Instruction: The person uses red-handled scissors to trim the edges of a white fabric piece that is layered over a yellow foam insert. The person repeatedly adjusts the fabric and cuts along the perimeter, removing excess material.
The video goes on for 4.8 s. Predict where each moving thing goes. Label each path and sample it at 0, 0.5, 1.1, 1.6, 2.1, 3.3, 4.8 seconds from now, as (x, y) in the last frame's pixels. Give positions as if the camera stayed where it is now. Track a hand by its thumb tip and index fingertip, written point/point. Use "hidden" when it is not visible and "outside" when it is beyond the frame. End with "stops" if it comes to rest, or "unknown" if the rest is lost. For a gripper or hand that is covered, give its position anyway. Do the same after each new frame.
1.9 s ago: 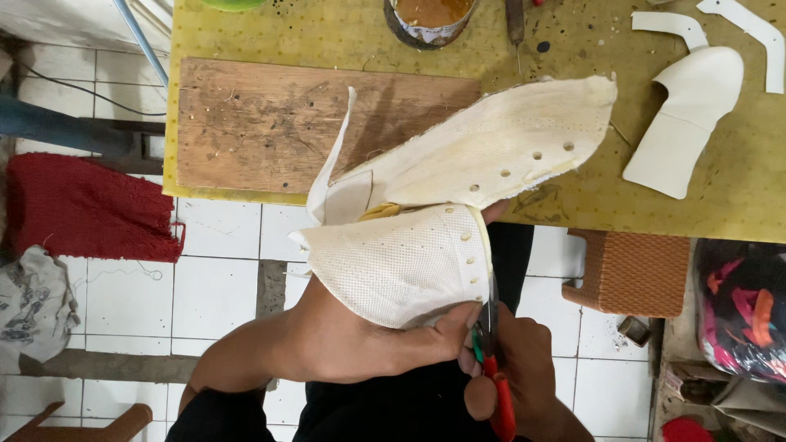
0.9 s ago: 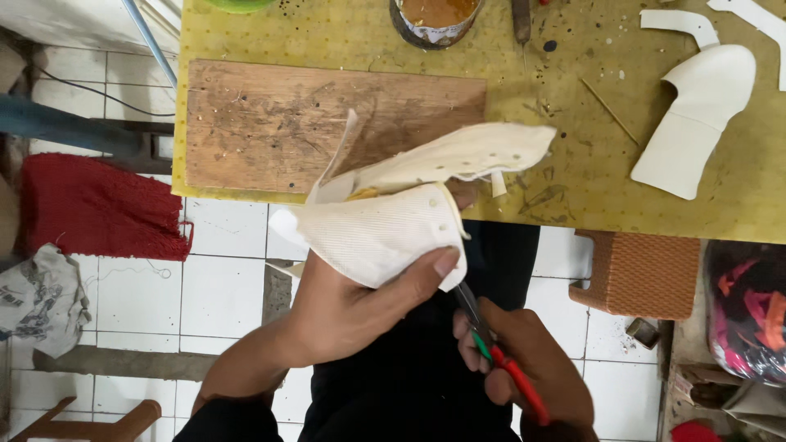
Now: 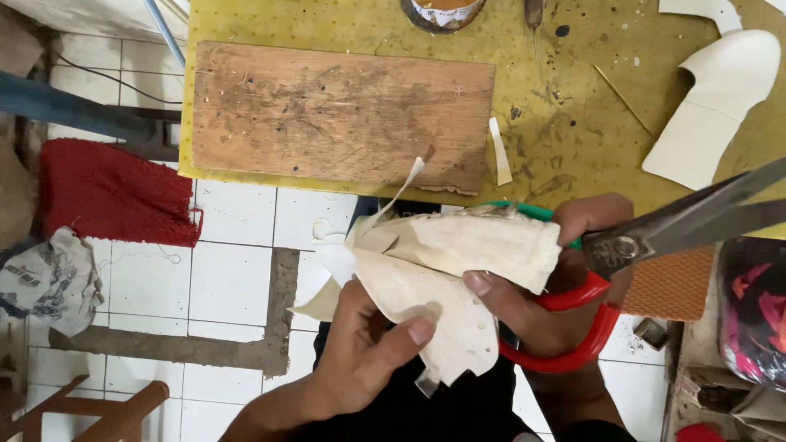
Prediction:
white fabric shoe upper with yellow foam: (430, 270) (448, 267) (410, 252) (418, 240) (384, 207) (398, 207) (392, 205)
red and green handled scissors: (610, 249) (695, 243) (588, 248) (583, 261) (566, 245) (491, 335) (488, 330)
left hand: (429, 333)/(440, 282) (459, 354)/(463, 317) (441, 332)/(427, 288) (445, 314)/(434, 261) (421, 272)/(381, 216) (457, 296)/(394, 227) (450, 296)/(372, 230)
right hand: (478, 281)/(562, 249) (526, 249)/(562, 219) (462, 300)/(572, 194) (479, 264)/(554, 247) (543, 301)/(539, 244) (519, 395)/(468, 343) (493, 388)/(467, 342)

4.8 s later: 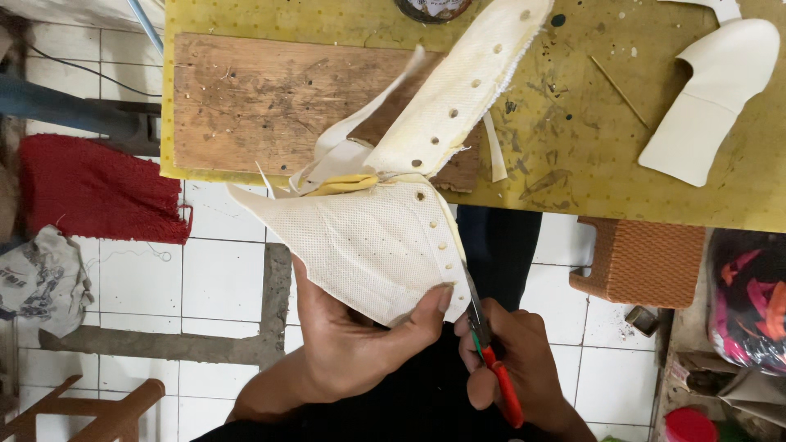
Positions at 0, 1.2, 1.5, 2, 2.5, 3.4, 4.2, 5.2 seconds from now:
white fabric shoe upper with yellow foam: (381, 209) (399, 223) (397, 223) (397, 225) (414, 241) (413, 241) (416, 243) (419, 252)
red and green handled scissors: (481, 334) (488, 338) (488, 341) (483, 347) (488, 347) (489, 350) stops
left hand: (442, 302)/(360, 235) (459, 320)/(386, 245) (456, 323)/(376, 248) (450, 309)/(360, 234) (465, 328)/(389, 257) (461, 330)/(385, 252) (465, 332)/(406, 251) (467, 339)/(431, 279)
right hand: (487, 396)/(461, 344) (501, 402)/(476, 357) (491, 401)/(479, 362) (508, 406)/(468, 361) (497, 403)/(473, 345) (503, 400)/(470, 353) (499, 408)/(480, 356) (496, 409)/(469, 349)

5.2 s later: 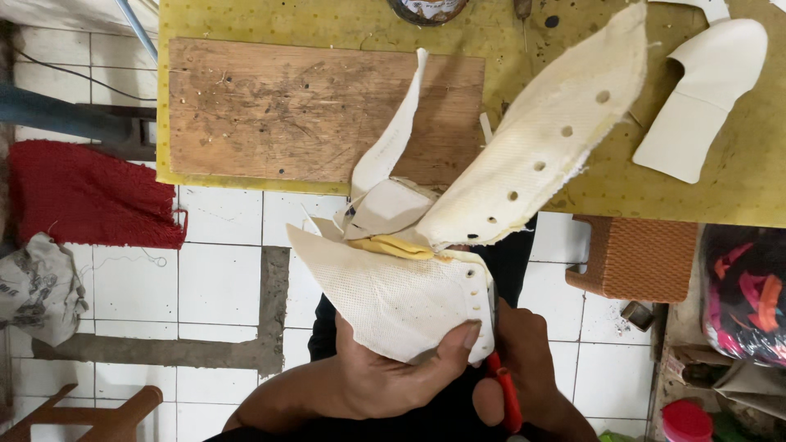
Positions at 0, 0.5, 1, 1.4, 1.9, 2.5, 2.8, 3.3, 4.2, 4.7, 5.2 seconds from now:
white fabric shoe upper with yellow foam: (420, 255) (416, 258) (414, 256) (415, 259) (385, 244) (336, 185) (386, 64) hidden hidden hidden hidden
red and green handled scissors: (494, 354) (492, 353) (490, 354) (493, 353) (599, 324) (500, 205) outside hidden hidden hidden hidden
left hand: (469, 340)/(432, 282) (469, 344)/(439, 292) (465, 344)/(435, 288) (467, 347)/(440, 296) (422, 334)/(387, 248) (335, 270)/(317, 136) (235, 98)/(286, 46) unknown
right hand: (500, 410)/(471, 350) (491, 411)/(498, 359) (500, 412)/(470, 346) (493, 406)/(493, 354) (506, 325)/(563, 312) (408, 183)/(480, 213) (502, 92)/(640, 10) unknown

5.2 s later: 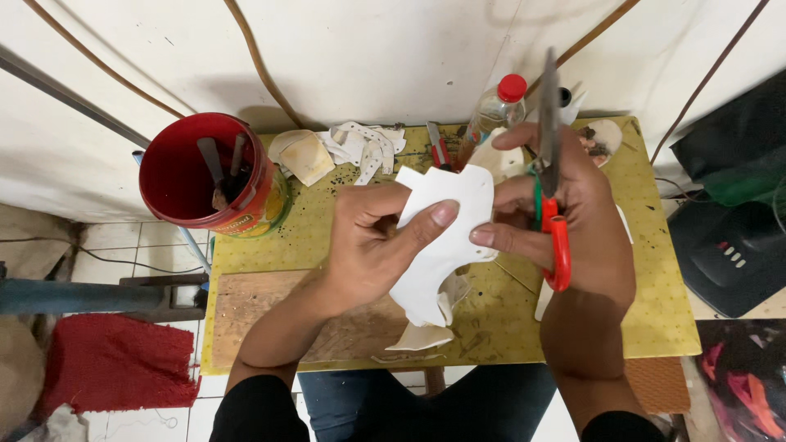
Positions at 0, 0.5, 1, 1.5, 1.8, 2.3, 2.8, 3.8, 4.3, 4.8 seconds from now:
white fabric shoe upper with yellow foam: (440, 246) (454, 228) (473, 247) (484, 251) (489, 257) (501, 266) (490, 264) (463, 245) (461, 243) (473, 213)
red and green handled scissors: (549, 190) (579, 170) (586, 172) (596, 162) (601, 166) (599, 169) (591, 162) (584, 186) (581, 180) (603, 154)
left hand: (455, 218)/(422, 246) (484, 247)/(466, 231) (495, 283)/(465, 267) (490, 293)/(447, 276) (495, 303)/(443, 292) (499, 315)/(447, 298) (492, 308)/(470, 292) (490, 246)/(476, 242) (466, 194)/(463, 207) (516, 371)/(499, 311)
right hand: (469, 244)/(497, 173) (486, 214)/(508, 209) (499, 205)/(523, 168) (512, 200)/(538, 121) (515, 198)/(537, 152) (516, 203)/(537, 146) (512, 199)/(528, 134) (504, 214)/(535, 129) (500, 202)/(519, 134) (521, 167)/(559, 100)

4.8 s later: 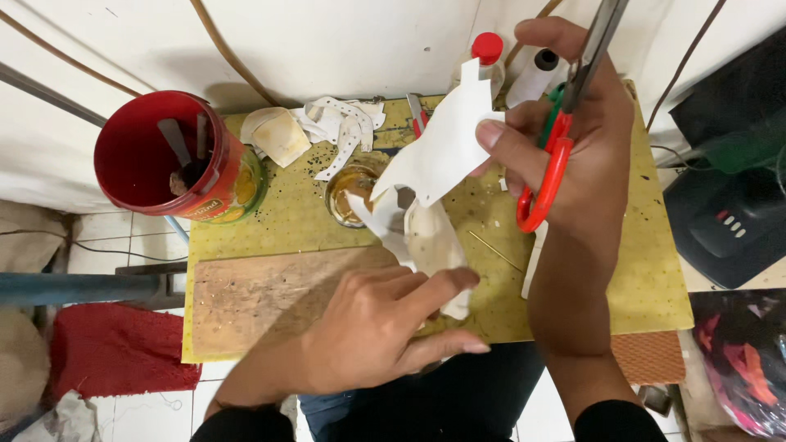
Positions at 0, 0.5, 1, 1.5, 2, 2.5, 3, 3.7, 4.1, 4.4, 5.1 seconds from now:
white fabric shoe upper with yellow foam: (430, 184) (409, 235) (353, 301) (370, 291) (353, 290) (393, 275) (362, 249) (346, 254) (337, 272) (353, 285) (348, 287)
red and green handled scissors: (567, 110) (574, 166) (678, 321) (544, 308) (504, 343) (554, 325) (473, 322) (452, 308) (459, 328) (454, 318) (462, 303)
left hand: (480, 350)/(464, 288) (390, 318)/(416, 298) (325, 357)/(351, 295) (378, 353)/(369, 318) (423, 332)/(413, 326) (393, 341)/(381, 274) (360, 337)/(370, 273) (402, 317)/(359, 281) (403, 315)/(360, 281) (409, 316)/(377, 274) (411, 314)/(375, 306)
right hand: (480, 130)/(517, 49) (466, 186)/(507, 113) (569, 326)/(627, 262) (504, 327)/(511, 290) (439, 352)/(497, 297) (493, 316)/(549, 268) (428, 321)/(457, 282) (425, 314)/(458, 259) (421, 317)/(463, 271) (420, 314)/(448, 270) (420, 316)/(458, 255)

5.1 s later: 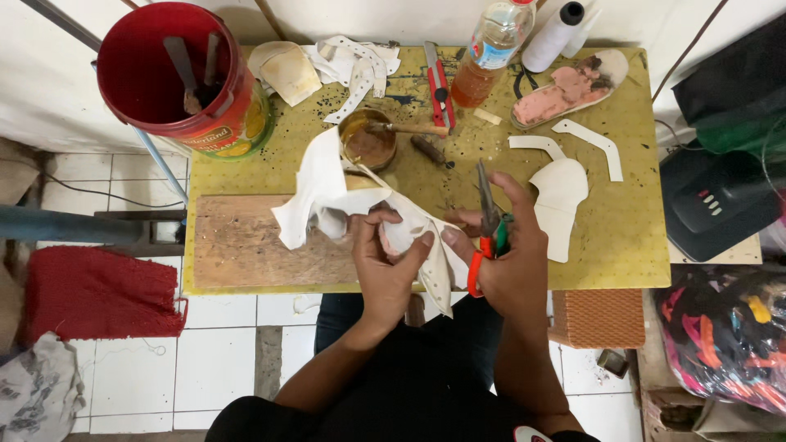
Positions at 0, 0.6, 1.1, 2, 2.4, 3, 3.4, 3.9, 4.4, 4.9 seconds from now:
white fabric shoe upper with yellow foam: (375, 209) (367, 208) (316, 184) (307, 176) (305, 173) (302, 170) (302, 172) (304, 170) (304, 164) (311, 169)
red and green handled scissors: (488, 227) (471, 218) (456, 286) (451, 316) stops
left hand: (433, 240)/(397, 232) (428, 238)/(403, 208) (372, 242)/(349, 201) (391, 258)/(352, 212) (396, 258)/(357, 213) (396, 255)/(353, 211) (396, 253)/(352, 212) (395, 257)/(352, 211) (385, 255)/(348, 202) (391, 255)/(360, 206)
right hand: (445, 238)/(489, 181) (432, 237)/(457, 181) (441, 313)/(430, 276) (443, 350)/(429, 331) (439, 348)/(430, 327) (449, 358)/(430, 322) (452, 359)/(434, 328) (451, 359)/(440, 333) (447, 361)/(449, 340) (446, 354)/(433, 323)

